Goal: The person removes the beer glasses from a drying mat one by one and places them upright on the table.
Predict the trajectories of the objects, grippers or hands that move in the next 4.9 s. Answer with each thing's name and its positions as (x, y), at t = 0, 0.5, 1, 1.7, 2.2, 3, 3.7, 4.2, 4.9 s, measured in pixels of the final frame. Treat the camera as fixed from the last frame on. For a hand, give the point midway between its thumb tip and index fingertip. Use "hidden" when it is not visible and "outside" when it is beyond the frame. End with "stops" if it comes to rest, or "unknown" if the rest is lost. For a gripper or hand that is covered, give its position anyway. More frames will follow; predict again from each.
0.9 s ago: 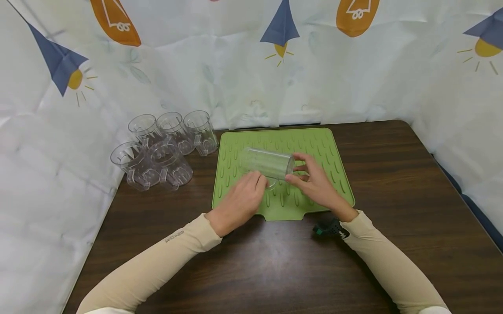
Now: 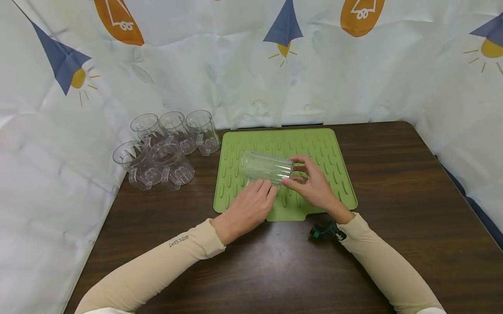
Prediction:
clear beer mug with handle: (267, 167) (268, 168) (272, 165) (279, 158) (283, 152) (280, 151) (280, 150) (277, 151) (268, 150)
left hand: (262, 195) (260, 196) (259, 186) (242, 172) (242, 170) (254, 175) (254, 171) (251, 170) (244, 169)
right hand: (279, 170) (280, 170) (285, 166) (293, 161) (296, 160) (293, 160) (292, 160) (293, 156) (309, 153)

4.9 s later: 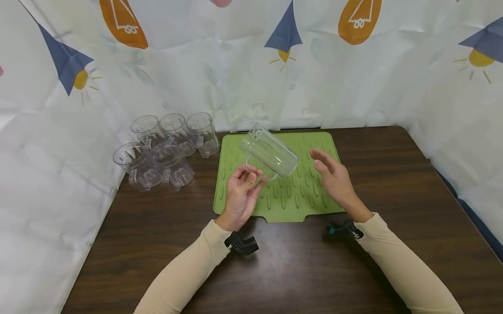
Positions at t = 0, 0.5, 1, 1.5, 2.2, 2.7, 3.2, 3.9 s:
clear beer mug with handle: (270, 151) (259, 150) (242, 150) (222, 153) (211, 156) (206, 159) (202, 162) (198, 164)
left hand: (245, 169) (236, 169) (221, 168) (206, 170) (195, 174) (189, 178) (186, 184) (183, 187)
right hand: (308, 156) (321, 163) (324, 176) unknown

